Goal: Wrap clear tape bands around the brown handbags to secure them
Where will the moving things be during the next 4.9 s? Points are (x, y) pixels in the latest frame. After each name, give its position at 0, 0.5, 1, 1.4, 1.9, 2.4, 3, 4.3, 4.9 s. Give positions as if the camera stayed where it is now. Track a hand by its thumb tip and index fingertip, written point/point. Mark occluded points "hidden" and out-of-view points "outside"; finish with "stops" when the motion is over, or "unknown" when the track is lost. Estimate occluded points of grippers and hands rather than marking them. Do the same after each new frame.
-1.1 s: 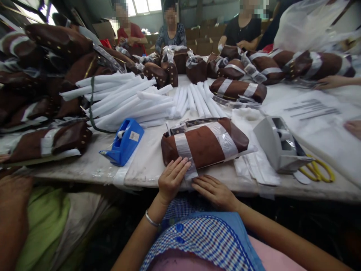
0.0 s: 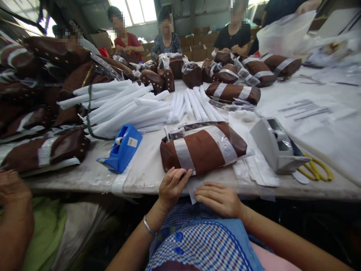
brown handbag with white bands: (202, 150) (199, 150) (196, 150) (196, 151) (195, 149) (196, 145) (198, 144) stops
left hand: (183, 177)/(191, 171) (183, 183)/(189, 178) (184, 182)/(189, 178) (183, 183)/(189, 178) (188, 179)/(184, 166) (185, 171)/(180, 160) (183, 178)/(188, 172) (184, 177)/(190, 168) (186, 175)/(189, 167)
right hand: (204, 202)/(197, 199) (202, 196)/(195, 194) (199, 184)/(191, 183) (198, 178)/(191, 178) (193, 171)/(188, 170) (188, 166)/(189, 166) (186, 164)/(189, 162) (189, 162)/(195, 160) (237, 149)/(235, 145)

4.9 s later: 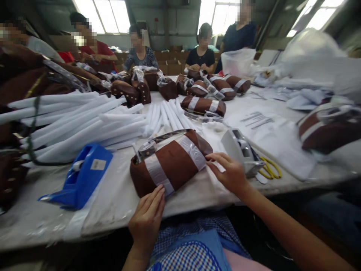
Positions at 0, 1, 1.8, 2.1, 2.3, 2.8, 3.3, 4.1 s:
white wrapping strip: (159, 175) (159, 172) (158, 173) (155, 175) (154, 169) (153, 168) (156, 173) (159, 169)
piece of clear tape: hidden (261, 166) (218, 188) (163, 190) (160, 186) (161, 184) hidden hidden
left hand: (163, 197)/(166, 187) (161, 201)/(166, 188) (162, 196)/(160, 183) (160, 194)/(145, 179) (160, 194)/(144, 179) (160, 195)/(144, 179) (158, 199)/(163, 186) unknown
right hand: (210, 163)/(208, 158) (274, 167)/(270, 167) (228, 190)/(221, 191) (172, 198)/(177, 195) (165, 186)/(166, 185) (161, 182)/(163, 176) (178, 153)/(175, 147) (198, 144)/(203, 134)

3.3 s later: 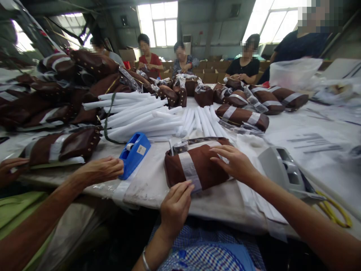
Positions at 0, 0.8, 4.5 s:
brown handbag with white bands: (200, 164) (198, 165) (279, 99)
brown handbag: (204, 95) (204, 95) (197, 139)
right hand: (214, 157)/(210, 151) (233, 153)/(238, 145) (258, 158)/(237, 152)

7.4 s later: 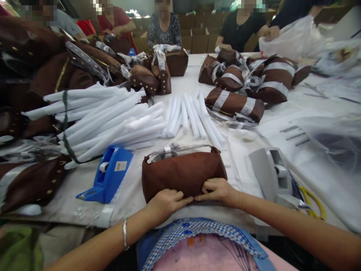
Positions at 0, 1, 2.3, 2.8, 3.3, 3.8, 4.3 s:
brown handbag: (183, 175) (185, 171) (184, 168) (176, 161) (175, 161) (173, 166) (180, 166)
left hand: (180, 202)/(192, 198) (176, 196)/(190, 197) (222, 223)/(231, 195) (222, 188)/(228, 168) (213, 166)/(220, 156) (208, 171)/(218, 164) (167, 189)/(180, 181)
right hand: (205, 197)/(195, 199) (196, 193)/(202, 201) (194, 188)/(191, 185) (188, 181)/(189, 192) (196, 186)/(193, 197) (212, 161)/(209, 166) (213, 186)/(213, 183)

